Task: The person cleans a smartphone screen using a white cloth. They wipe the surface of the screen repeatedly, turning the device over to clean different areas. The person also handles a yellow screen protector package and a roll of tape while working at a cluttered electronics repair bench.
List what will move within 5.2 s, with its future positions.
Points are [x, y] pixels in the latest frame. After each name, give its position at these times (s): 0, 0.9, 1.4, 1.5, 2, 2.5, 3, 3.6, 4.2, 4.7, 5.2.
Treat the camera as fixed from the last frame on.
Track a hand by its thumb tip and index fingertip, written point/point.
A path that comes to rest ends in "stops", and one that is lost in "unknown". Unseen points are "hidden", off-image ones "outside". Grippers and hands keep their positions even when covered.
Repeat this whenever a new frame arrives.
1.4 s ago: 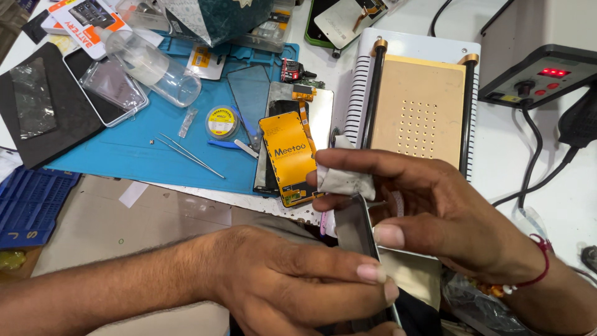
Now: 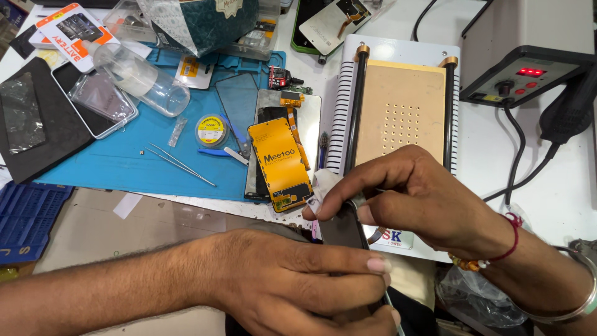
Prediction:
black smartphone display panel: [356, 256] [359, 263] [322, 148] [320, 147] [357, 155] [359, 141] [367, 136] [380, 136] [456, 137] [486, 191] [474, 191]
clear screen glass panel: [353, 256] [355, 263] [318, 148] [315, 148] [341, 157] [335, 152] [334, 148] [326, 142] [283, 127] [223, 118] [221, 140]
white cloth: [326, 187] [326, 191] [402, 105] [396, 127] hidden hidden hidden hidden hidden hidden hidden
left hand: [347, 289]/[375, 307] [349, 285]/[374, 303] [340, 201]/[305, 134] [335, 193]/[306, 137] [348, 223]/[327, 151] [346, 220]/[322, 146] [340, 217]/[322, 142] [340, 219]/[318, 140] [311, 197]/[275, 125] [191, 122]/[217, 106] [210, 136]/[178, 106]
right hand: [369, 217]/[330, 210] [362, 195]/[336, 212] [409, 128]/[393, 98] [399, 156]/[385, 125] [349, 204]/[343, 130] [348, 199]/[343, 135] [349, 201]/[351, 137] [358, 201]/[364, 135] [435, 204]/[431, 108] [573, 220]/[455, 142] [560, 190]/[438, 153]

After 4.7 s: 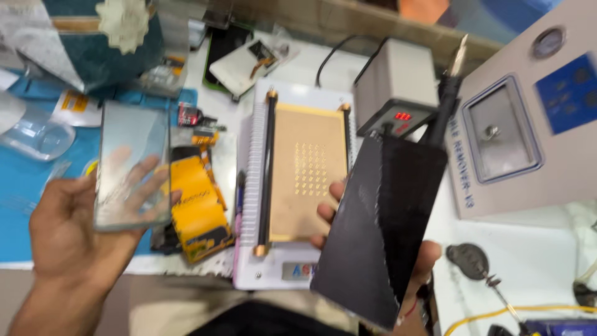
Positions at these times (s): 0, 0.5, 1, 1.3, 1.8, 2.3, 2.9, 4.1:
black smartphone display panel: [382, 229] [375, 228] [324, 256] [314, 258] [299, 270] [277, 306] [277, 297] [296, 294]
clear screen glass panel: [133, 166] [130, 186] [122, 189] stops
left hand: [92, 171]/[127, 152] [116, 182]/[75, 148] [262, 199]/[283, 210] [259, 204]/[269, 210] [215, 223]/[250, 228] [205, 279]/[206, 267] [233, 318]/[227, 309] [231, 282]/[232, 248]
right hand: [437, 251]/[358, 185] [430, 225]/[346, 195] [374, 246]/[293, 224] [364, 251]/[295, 226] [361, 277]/[284, 232] [332, 318]/[300, 269] [333, 331]/[317, 266] [337, 311]/[299, 264]

